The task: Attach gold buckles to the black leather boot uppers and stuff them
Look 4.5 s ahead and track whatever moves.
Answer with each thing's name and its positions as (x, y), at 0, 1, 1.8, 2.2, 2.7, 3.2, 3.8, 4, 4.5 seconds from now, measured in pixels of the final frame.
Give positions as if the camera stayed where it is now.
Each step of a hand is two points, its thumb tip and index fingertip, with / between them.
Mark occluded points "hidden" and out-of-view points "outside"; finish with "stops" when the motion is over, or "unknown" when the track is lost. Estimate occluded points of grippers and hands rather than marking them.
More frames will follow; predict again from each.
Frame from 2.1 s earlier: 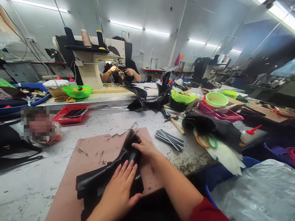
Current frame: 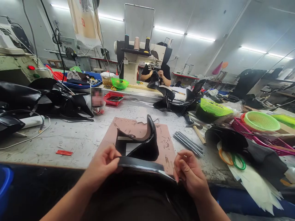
black leather boot upper: (141, 146) (140, 142) (139, 142) (139, 143) (139, 143) (139, 143) (145, 143) stops
black adhesive strip: (142, 165) (121, 159) (124, 159) (128, 161) (134, 158) (136, 158) (148, 156) (149, 155) (153, 153)
left hand: (123, 161)/(112, 161) (114, 165)/(122, 154) (122, 165)/(124, 158) (125, 168)/(124, 169) (133, 166)/(128, 167) (134, 168)/(140, 163) (143, 168)/(143, 168) (145, 168)/(149, 167) (154, 162)/(155, 163)
right hand: (181, 160)/(178, 157) (125, 160)/(127, 163) (129, 159)/(132, 161) (135, 159)/(137, 162) (141, 155)/(144, 161) (141, 154)/(141, 159) (152, 154)/(153, 148) (152, 155)/(151, 149) (153, 157)/(152, 151)

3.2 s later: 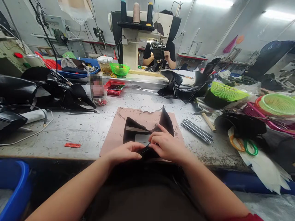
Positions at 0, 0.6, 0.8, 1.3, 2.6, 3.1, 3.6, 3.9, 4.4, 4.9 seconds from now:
black leather boot upper: (147, 134) (156, 133) (157, 134) (159, 132) (176, 129) stops
black adhesive strip: (145, 149) (158, 146) (158, 146) (163, 143) hidden hidden hidden hidden hidden hidden
dark fabric boot lining: (256, 129) (256, 129) (256, 129) (256, 129) (256, 129) (264, 118) outside (245, 100) (235, 134) (202, 144)
left hand: (144, 159)/(150, 154) (154, 158)/(154, 158) (155, 159)/(159, 156) (164, 152)/(164, 153) unknown
right hand: (150, 144)/(151, 149) (162, 145)/(162, 138) (162, 145)/(160, 139) (163, 147)/(161, 140) (241, 117)/(235, 115) outside outside outside outside (274, 183)/(236, 162)

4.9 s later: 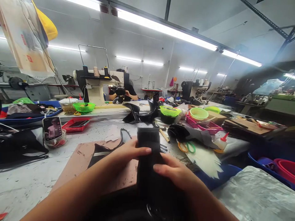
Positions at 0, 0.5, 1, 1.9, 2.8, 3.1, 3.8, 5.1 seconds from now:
dark fabric boot lining: (149, 161) (145, 158) (146, 160) (136, 160) (141, 175) (142, 182) (139, 176) (145, 174)
left hand: (151, 147)/(154, 145) (138, 140)/(138, 132) (137, 150)/(141, 137) (131, 136)/(128, 134) (137, 160)/(136, 162) (138, 169)/(138, 167) (137, 157)/(135, 160) unknown
right hand: (152, 170)/(144, 165) (172, 164)/(163, 142) (163, 153)/(161, 149) (151, 170)/(159, 171) (143, 157)/(144, 150) (149, 180)/(147, 168) (145, 150)/(145, 153) (134, 162)/(135, 161)

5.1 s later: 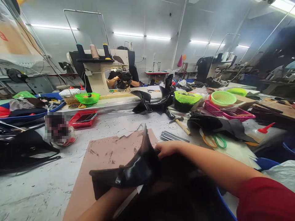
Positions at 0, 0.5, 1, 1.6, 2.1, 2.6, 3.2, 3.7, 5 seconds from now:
black leather boot upper: hidden (125, 173) (117, 183) (105, 180) (141, 194) (167, 182) (155, 181) (150, 183) outside
dark fabric boot lining: (168, 172) (165, 143) (113, 195) (84, 215) (153, 179) (173, 172) (161, 182) (156, 178) (165, 177)
right hand: (157, 163)/(156, 160) (137, 150)/(133, 132) (137, 148)/(129, 142) outside outside (186, 192)/(184, 193) (171, 189)/(168, 190) (167, 185)/(168, 193) (185, 220)/(168, 198)

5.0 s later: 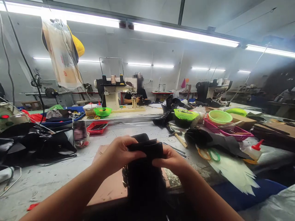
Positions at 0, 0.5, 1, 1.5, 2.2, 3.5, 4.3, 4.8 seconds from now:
black leather boot upper: (143, 175) (148, 171) (152, 171) (153, 173) (155, 177) (157, 177) (161, 178) (177, 185)
dark fabric boot lining: (148, 150) (152, 146) (155, 146) (158, 148) (161, 152) (165, 147) (166, 152) (181, 163)
left hand: (144, 153)/(142, 153) (148, 150)/(145, 153) (151, 150)/(149, 151) (152, 152)/(151, 152) (156, 159)/(153, 156) (165, 155)/(157, 159) (167, 157)/(160, 163) (161, 162)/(167, 159)
right hand: (153, 164)/(150, 163) (156, 157)/(153, 154) (164, 149)/(169, 149) (168, 151)/(173, 152) (176, 154)/(179, 156) (171, 147)/(175, 149) (174, 157)/(177, 153) (189, 169)/(192, 164)

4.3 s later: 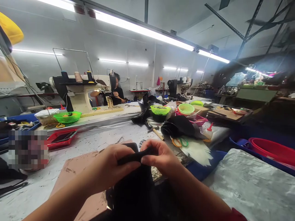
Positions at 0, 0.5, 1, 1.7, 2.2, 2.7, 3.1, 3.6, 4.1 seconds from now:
black leather boot upper: (130, 190) (150, 189) (158, 193) (157, 199) (149, 199) (140, 194) (136, 196) (130, 199) (130, 193)
dark fabric boot lining: (136, 158) (152, 165) (167, 165) (160, 170) (158, 164) (153, 163) (151, 161) (147, 157) (146, 149)
left hand: (138, 163)/(132, 171) (134, 169)/(139, 164) (159, 181)/(156, 180) (151, 185)/(145, 186) (153, 180)/(146, 180) (146, 173)/(138, 173) (143, 171)/(141, 172) (141, 163)/(136, 167) (143, 155)/(139, 151)
right hand: (142, 162)/(147, 155) (160, 169)/(162, 163) (172, 173)/(181, 171) (170, 186)/(179, 185) (170, 177)/(173, 178) (165, 174)/(168, 174) (156, 169)/(160, 169) (150, 167)/(152, 166) (150, 157)/(154, 156)

